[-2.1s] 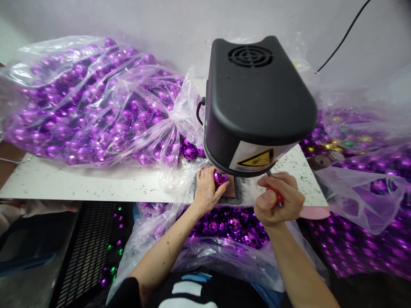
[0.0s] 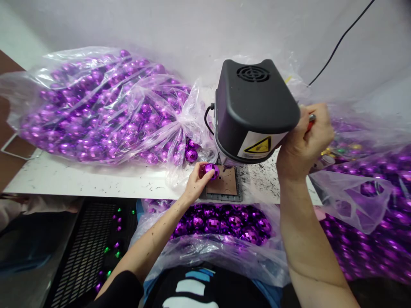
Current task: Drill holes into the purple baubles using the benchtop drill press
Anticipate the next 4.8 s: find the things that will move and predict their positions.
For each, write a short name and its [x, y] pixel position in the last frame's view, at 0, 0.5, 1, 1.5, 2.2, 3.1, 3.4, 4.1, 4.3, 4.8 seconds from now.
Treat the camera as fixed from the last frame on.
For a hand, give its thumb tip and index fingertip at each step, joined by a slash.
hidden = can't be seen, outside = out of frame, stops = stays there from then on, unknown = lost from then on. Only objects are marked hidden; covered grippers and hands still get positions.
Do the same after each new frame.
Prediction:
drill press feed lever with red grip: [310, 123] [310, 122] [310, 122] [312, 136] [283, 183] [291, 160] [312, 133] [309, 131] [309, 123] [304, 117]
purple faceted bauble: [211, 171] [218, 174] [220, 174] [223, 175] [223, 176] [223, 175] [216, 200] hidden hidden hidden
purple faceted bauble: [191, 155] [191, 155] [191, 155] [191, 155] [191, 155] [191, 155] [191, 155] [193, 157] [209, 175] [218, 175]
left hand: [214, 169]/[209, 165] [222, 179]/[218, 166] [225, 178]/[220, 167] [228, 182]/[223, 169] [228, 181]/[223, 169] [227, 181]/[223, 168] [219, 206]/[223, 188] [198, 159]/[195, 150] [208, 169]/[210, 169] [222, 177]/[219, 167]
right hand: [310, 103]/[289, 123] [308, 102]/[289, 123] [311, 102]/[289, 123] [302, 120]/[288, 131] [270, 174]/[269, 173] [293, 156]/[277, 152] [308, 120]/[286, 130] [301, 114]/[288, 129] [305, 103]/[288, 123] [302, 100]/[286, 118]

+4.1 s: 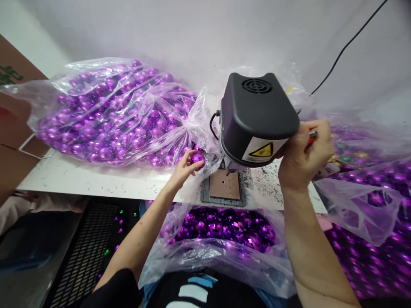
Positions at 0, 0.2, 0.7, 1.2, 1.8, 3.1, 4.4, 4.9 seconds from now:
drill press feed lever with red grip: [311, 138] [311, 131] [306, 124] [308, 123] [300, 170] [281, 183] [307, 152] [311, 144]
purple faceted bauble: [198, 160] [213, 178] [222, 178] [227, 179] [227, 180] [227, 180] hidden hidden
purple faceted bauble: hidden hidden hidden hidden hidden hidden [202, 168] [213, 184]
left hand: [203, 162]/[200, 154] [213, 172]/[214, 172] [226, 181]/[223, 171] [231, 185]/[227, 173] [232, 185]/[228, 173] [232, 186]/[228, 173] [200, 163]/[203, 161] [216, 184]/[216, 175]
right hand: [303, 122]/[292, 135] [306, 112]/[291, 130] [304, 109]/[289, 125] [303, 108]/[288, 126] [291, 166]/[287, 162] [279, 178]/[271, 173] [299, 138]/[289, 143] [305, 129]/[291, 140]

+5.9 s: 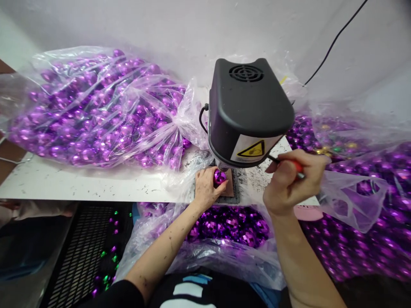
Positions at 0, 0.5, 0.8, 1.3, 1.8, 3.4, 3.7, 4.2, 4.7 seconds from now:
drill press feed lever with red grip: [294, 167] [280, 181] [274, 188] [272, 189] [306, 153] [297, 119] [300, 120] [299, 118] [301, 117]

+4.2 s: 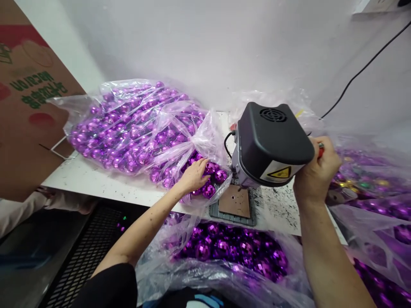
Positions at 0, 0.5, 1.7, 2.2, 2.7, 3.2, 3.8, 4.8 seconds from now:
drill press feed lever with red grip: [320, 151] [322, 151] [326, 164] [303, 208] [299, 210] [297, 212] hidden [323, 150]
purple faceted bauble: hidden [222, 197] [236, 195] [237, 196] [237, 196] [237, 196] [235, 205] hidden
purple faceted bauble: hidden hidden [205, 188] [205, 188] [205, 188] [205, 188] [205, 188] [218, 197]
left hand: [206, 173]/[209, 161] [224, 202]/[222, 185] [241, 199]/[236, 190] [241, 200]/[236, 190] [241, 200]/[237, 190] [241, 200]/[237, 189] [241, 211]/[237, 197] [219, 197]/[219, 187]
right hand: [312, 135]/[302, 151] [320, 136]/[305, 151] [313, 154]/[303, 161] [289, 199]/[291, 196] [284, 202]/[282, 200] [282, 202]/[281, 199] unknown

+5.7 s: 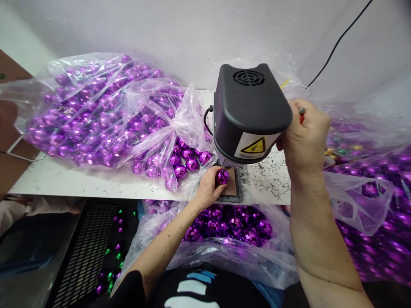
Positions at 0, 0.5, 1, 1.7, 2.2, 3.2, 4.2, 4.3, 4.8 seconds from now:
drill press feed lever with red grip: [301, 116] [305, 146] [282, 184] [275, 187] [304, 150] [305, 127] [299, 118] [301, 118] [302, 120]
purple faceted bauble: [205, 158] [205, 158] [205, 158] [205, 158] [205, 158] [211, 156] [218, 173] [221, 176] [223, 176]
left hand: [225, 182]/[224, 170] [227, 180]/[223, 170] [227, 180]/[223, 170] [227, 180]/[223, 170] [228, 181]/[223, 171] [213, 157]/[211, 152] [221, 178]/[218, 166] [223, 182]/[222, 169] [228, 181]/[223, 169]
right hand: [283, 99]/[285, 125] [285, 132]/[282, 149] [269, 174]/[264, 166] [263, 177]/[262, 168] [287, 141]/[279, 147] [289, 108]/[285, 129] [284, 99]/[284, 122] [284, 99]/[285, 122] [287, 105]/[284, 125]

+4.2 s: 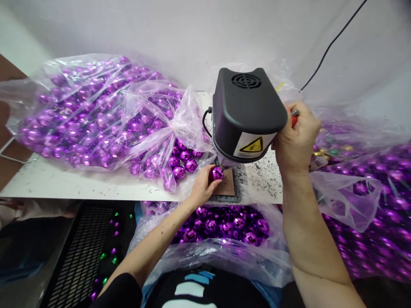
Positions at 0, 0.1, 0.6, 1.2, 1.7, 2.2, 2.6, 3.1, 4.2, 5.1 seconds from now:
drill press feed lever with red grip: [294, 119] [296, 119] [296, 121] [281, 178] [274, 183] [287, 166] [298, 152] [298, 143] [298, 123] [278, 179]
purple faceted bauble: [191, 166] [191, 166] [191, 166] [191, 166] [191, 166] [191, 166] [191, 166] [191, 166] [221, 177] [222, 177]
left hand: [220, 179]/[216, 166] [222, 182]/[220, 169] [226, 181]/[221, 170] [226, 182]/[221, 170] [226, 182]/[221, 170] [226, 182]/[221, 170] [225, 187]/[219, 173] [192, 169]/[197, 162] [225, 182]/[223, 170] [226, 181]/[222, 171]
right hand: [280, 101]/[280, 123] [280, 101]/[281, 123] [282, 107]/[280, 126] [267, 171]/[268, 166] [262, 177]/[262, 169] unknown

